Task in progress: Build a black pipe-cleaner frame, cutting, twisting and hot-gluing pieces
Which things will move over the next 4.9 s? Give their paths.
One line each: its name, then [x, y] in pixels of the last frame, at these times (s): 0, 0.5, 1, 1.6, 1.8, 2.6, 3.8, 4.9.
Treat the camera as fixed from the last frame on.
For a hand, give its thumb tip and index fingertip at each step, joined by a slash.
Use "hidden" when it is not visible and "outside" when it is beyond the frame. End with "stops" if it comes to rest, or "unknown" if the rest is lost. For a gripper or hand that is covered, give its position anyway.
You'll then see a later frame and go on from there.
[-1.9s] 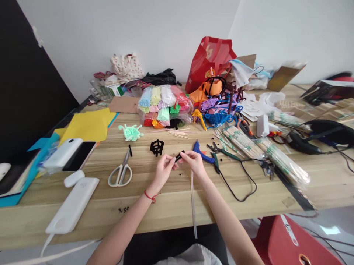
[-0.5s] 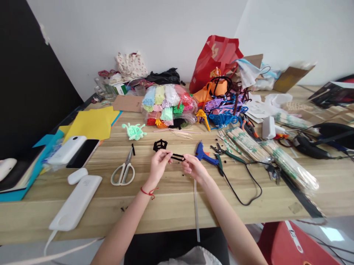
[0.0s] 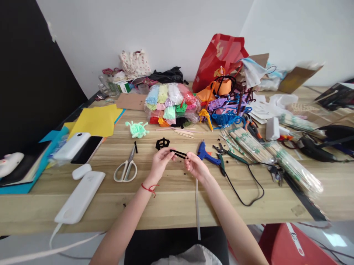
left hand: [174, 154]/[175, 150] [176, 155]/[175, 150] [175, 156]/[173, 149] [173, 153]/[172, 148] [173, 153]/[172, 148] [175, 154]/[171, 144] [171, 153]/[167, 142] [170, 151]/[165, 142]
right hand: [187, 155]/[189, 159] [185, 156]/[187, 158] [185, 157]/[185, 157] [184, 158]/[184, 159] [182, 158]/[179, 158] [180, 162]/[179, 166] [180, 164]/[177, 165] [181, 159]/[181, 164]

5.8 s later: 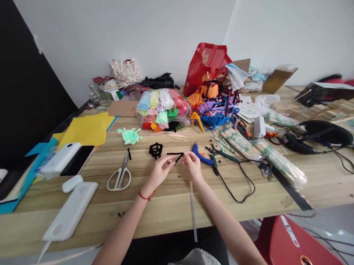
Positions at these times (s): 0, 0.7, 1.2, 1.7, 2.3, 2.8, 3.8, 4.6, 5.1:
short black pipe-cleaner piece: [175, 154] [166, 164] [169, 157] [168, 175] [165, 172] [157, 167] [165, 160] [165, 154] [162, 158]
short black pipe-cleaner piece: [179, 158] [172, 170] [169, 169] [175, 173] [173, 168] [164, 161] hidden hidden hidden
green-handled wire cutters: [220, 152] [220, 152] [220, 152] [220, 152] [220, 152] [217, 155] [165, 180] [166, 169] [165, 172]
left hand: [175, 163]/[177, 157] [175, 164]/[174, 167] [167, 158]/[168, 164] unknown
right hand: [185, 153]/[184, 156] [176, 161]/[176, 162] [176, 163]/[176, 163] [176, 168]/[176, 169] [214, 160]/[223, 157] [214, 162]/[224, 155] [174, 184]/[164, 182] [174, 175]/[166, 173] [173, 179]/[168, 179]

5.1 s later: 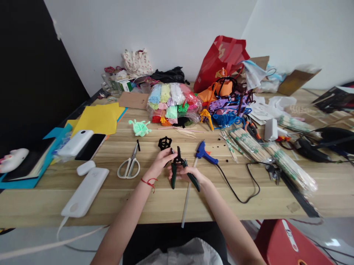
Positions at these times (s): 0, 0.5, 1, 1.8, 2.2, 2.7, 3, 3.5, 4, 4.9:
short black pipe-cleaner piece: [171, 152] [170, 153] [170, 151] [172, 150] [173, 150] [173, 150] [174, 154] [163, 148] [150, 158] [153, 154]
short black pipe-cleaner piece: hidden [166, 165] hidden hidden hidden hidden hidden hidden [152, 173] [152, 173]
green-handled wire cutters: [180, 164] [180, 165] [179, 162] [180, 162] [180, 162] [181, 164] [183, 162] [215, 153] [202, 153] [190, 157]
left hand: [177, 155]/[177, 156] [177, 159]/[177, 158] [176, 157]/[176, 158] [176, 156]/[176, 159] [176, 157]/[176, 158] [176, 157]/[176, 158] [176, 156]/[176, 156] [162, 147]/[164, 146] [156, 151]/[155, 147] [157, 147]/[155, 146]
right hand: [182, 173]/[177, 172] [180, 174]/[172, 173] [181, 175]/[173, 170] [181, 172]/[172, 167] [181, 173]/[174, 170] [180, 171]/[176, 171] [186, 168]/[177, 167] [220, 153]/[210, 147] [202, 155]/[195, 146] [184, 164]/[184, 152]

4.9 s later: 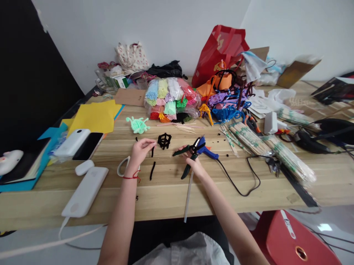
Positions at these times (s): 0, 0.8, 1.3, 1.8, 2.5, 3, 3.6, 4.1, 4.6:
green-handled wire cutters: [191, 152] [193, 152] [184, 156] [191, 155] [201, 152] [201, 151] [201, 150] [199, 153] [192, 152]
right hand: [184, 160]/[184, 148] [186, 160]/[187, 146] [181, 167]/[178, 153] unknown

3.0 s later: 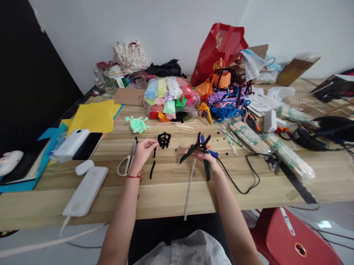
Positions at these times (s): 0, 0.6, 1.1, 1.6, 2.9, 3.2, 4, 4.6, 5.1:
short black pipe-cleaner piece: [154, 152] [154, 152] [154, 152] [154, 152] [171, 154] [173, 153] [183, 155] [184, 155] [181, 149]
short black pipe-cleaner piece: [152, 169] [152, 169] [152, 169] [152, 169] hidden hidden hidden hidden [181, 154]
green-handled wire cutters: [200, 149] [200, 148] [198, 151] [191, 151] [168, 173] stops
left hand: [159, 144]/[157, 143] [159, 144]/[157, 144] [159, 145]/[158, 144] [159, 144]/[158, 143] [166, 146]/[166, 147] [168, 146]/[167, 147] [178, 153]/[181, 149] [186, 170]/[183, 142] [181, 159]/[176, 140]
right hand: [198, 156]/[188, 149] [196, 154]/[191, 147] [194, 155]/[187, 149] [190, 150]/[181, 150] [168, 171]/[166, 169] [171, 169]/[174, 175] [183, 153]/[185, 156] [184, 153]/[185, 157] [185, 152]/[183, 149]

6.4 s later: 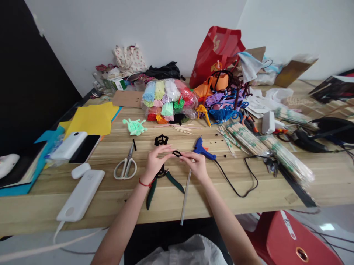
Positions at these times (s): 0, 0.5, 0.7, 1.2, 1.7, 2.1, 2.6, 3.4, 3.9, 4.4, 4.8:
short black pipe-cleaner piece: [177, 152] [176, 153] [175, 154] [175, 155] [175, 155] [175, 154] [175, 155] [176, 153] [167, 148] [157, 145] [164, 151]
short black pipe-cleaner piece: [177, 155] [175, 155] [175, 156] [175, 157] [175, 156] [175, 156] [175, 155] [177, 154] [169, 148] [157, 146] hidden
green-handled wire cutters: [163, 176] [163, 176] [163, 176] [163, 176] [163, 176] [163, 176] [163, 176] [163, 176] [160, 176] [162, 170] [180, 152]
left hand: [174, 155]/[171, 146] [168, 149]/[171, 149] [171, 150]/[175, 157] [172, 152]/[174, 159] [172, 153]/[171, 158] [172, 154]/[171, 159] [173, 153]/[171, 159] [175, 153]/[174, 156] [170, 150]/[169, 146] [154, 141]/[159, 144] [163, 146]/[167, 151]
right hand: [181, 159]/[179, 156] [180, 159]/[179, 156] [179, 160]/[178, 157] [180, 160]/[178, 158] [180, 159]/[178, 157] [180, 159]/[178, 157] [180, 159]/[178, 157] [179, 158]/[179, 157] [167, 177]/[168, 169] [172, 171]/[169, 163] [183, 158]/[184, 157]

